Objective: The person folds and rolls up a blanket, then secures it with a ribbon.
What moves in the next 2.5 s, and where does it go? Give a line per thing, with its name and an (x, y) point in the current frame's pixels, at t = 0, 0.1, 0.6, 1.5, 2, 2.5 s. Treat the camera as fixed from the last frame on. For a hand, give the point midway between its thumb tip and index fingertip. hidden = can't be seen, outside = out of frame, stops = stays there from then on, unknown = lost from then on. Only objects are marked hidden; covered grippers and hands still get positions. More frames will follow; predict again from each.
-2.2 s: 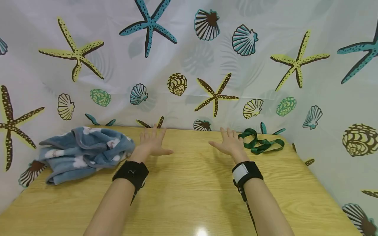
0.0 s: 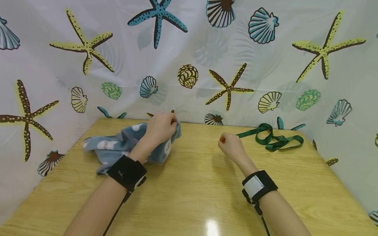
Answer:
blue fleece blanket with white bear print: (130, 144) (137, 146) (142, 150) (160, 149) (190, 155) (193, 159)
left hand: (178, 123) (184, 127) (182, 142) (138, 144) (140, 144) (150, 152)
right hand: (220, 141) (220, 141) (212, 147) (211, 131) (257, 137) (239, 147)

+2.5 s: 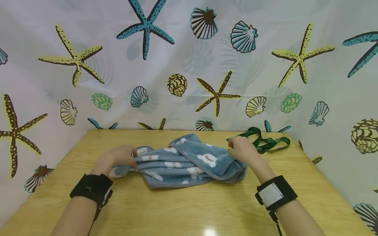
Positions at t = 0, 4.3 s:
blue fleece blanket with white bear print: (184, 164) (191, 186)
left hand: (142, 160) (137, 148)
right hand: (228, 150) (265, 153)

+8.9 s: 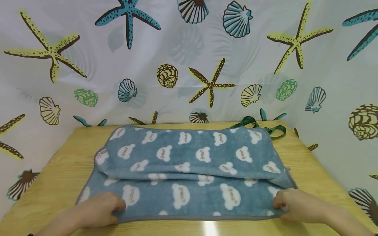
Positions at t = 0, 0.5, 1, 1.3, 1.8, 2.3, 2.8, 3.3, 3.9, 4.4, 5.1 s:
blue fleece blanket with white bear print: (189, 172) (188, 171) (190, 171) (192, 175) (195, 171) (194, 152) (192, 151) (189, 150) (193, 152) (193, 162) (194, 162)
right hand: (273, 208) (273, 209) (287, 204) unknown

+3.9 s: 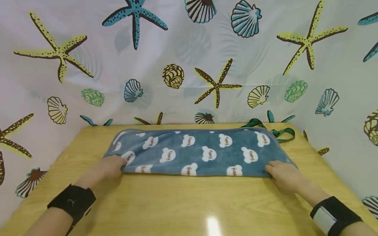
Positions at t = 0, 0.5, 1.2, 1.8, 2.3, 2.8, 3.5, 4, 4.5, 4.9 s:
blue fleece blanket with white bear print: (198, 154) (198, 164) (199, 164) (199, 164) (201, 165) (199, 163) (194, 168) (192, 170) (193, 176) (192, 178)
right hand: (267, 173) (281, 183) (279, 184) (276, 182) (278, 183) (284, 172) (262, 157) unknown

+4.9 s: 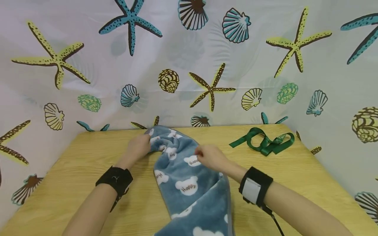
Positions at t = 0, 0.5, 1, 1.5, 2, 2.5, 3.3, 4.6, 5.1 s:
left hand: (152, 144) (139, 151) (145, 148) (168, 129) (159, 123) (161, 116) (158, 114) (185, 229) (185, 231)
right hand: (196, 155) (202, 148) (210, 150) (189, 123) (199, 120) (182, 131) (199, 108) (223, 192) (213, 199)

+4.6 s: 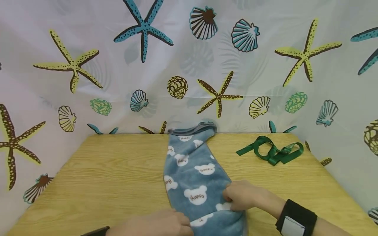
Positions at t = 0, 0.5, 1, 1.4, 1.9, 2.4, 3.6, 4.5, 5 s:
blue fleece blanket with white bear print: (197, 186) (196, 187) (199, 181) (200, 181) (192, 187) (193, 186) (192, 167) stops
left hand: (191, 235) outside (187, 200) (182, 182) (158, 209) (158, 218) (171, 126) (174, 193) (169, 191)
right hand: (229, 200) (220, 206) (197, 206) (229, 187) (228, 232) unknown

